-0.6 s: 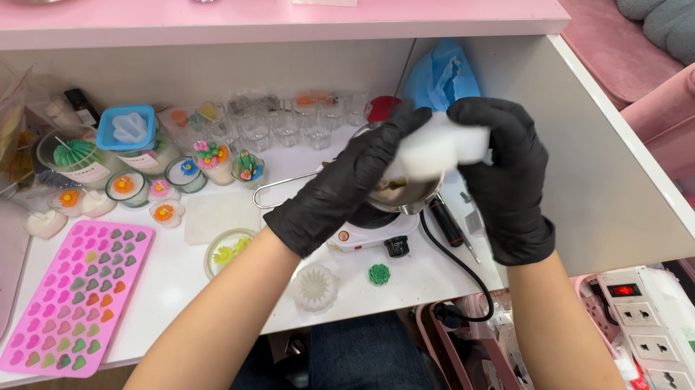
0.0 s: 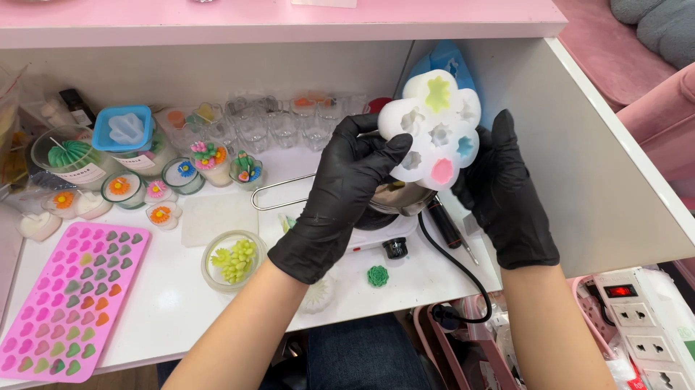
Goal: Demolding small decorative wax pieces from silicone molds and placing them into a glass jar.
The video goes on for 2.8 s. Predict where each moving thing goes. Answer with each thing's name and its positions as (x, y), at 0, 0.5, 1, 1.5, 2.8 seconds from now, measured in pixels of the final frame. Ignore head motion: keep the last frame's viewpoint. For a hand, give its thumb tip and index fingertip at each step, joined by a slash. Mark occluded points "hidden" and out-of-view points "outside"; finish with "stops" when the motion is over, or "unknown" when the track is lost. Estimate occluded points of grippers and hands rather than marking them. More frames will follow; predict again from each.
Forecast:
white flower-shaped silicone mold: (431, 129) (376, 229) (280, 317) (282, 320) (281, 314)
blue wax flower: (465, 146) (416, 249) (313, 350) (317, 347) (298, 358)
left hand: (405, 144)/(393, 124) (373, 290)/(351, 217) (284, 351)/(271, 315) (269, 371)/(261, 319) (308, 386)/(293, 366)
right hand: (504, 116)/(450, 122) (433, 247)/(428, 221) (343, 351)/(343, 289) (346, 303)/(329, 296) (327, 316)/(324, 296)

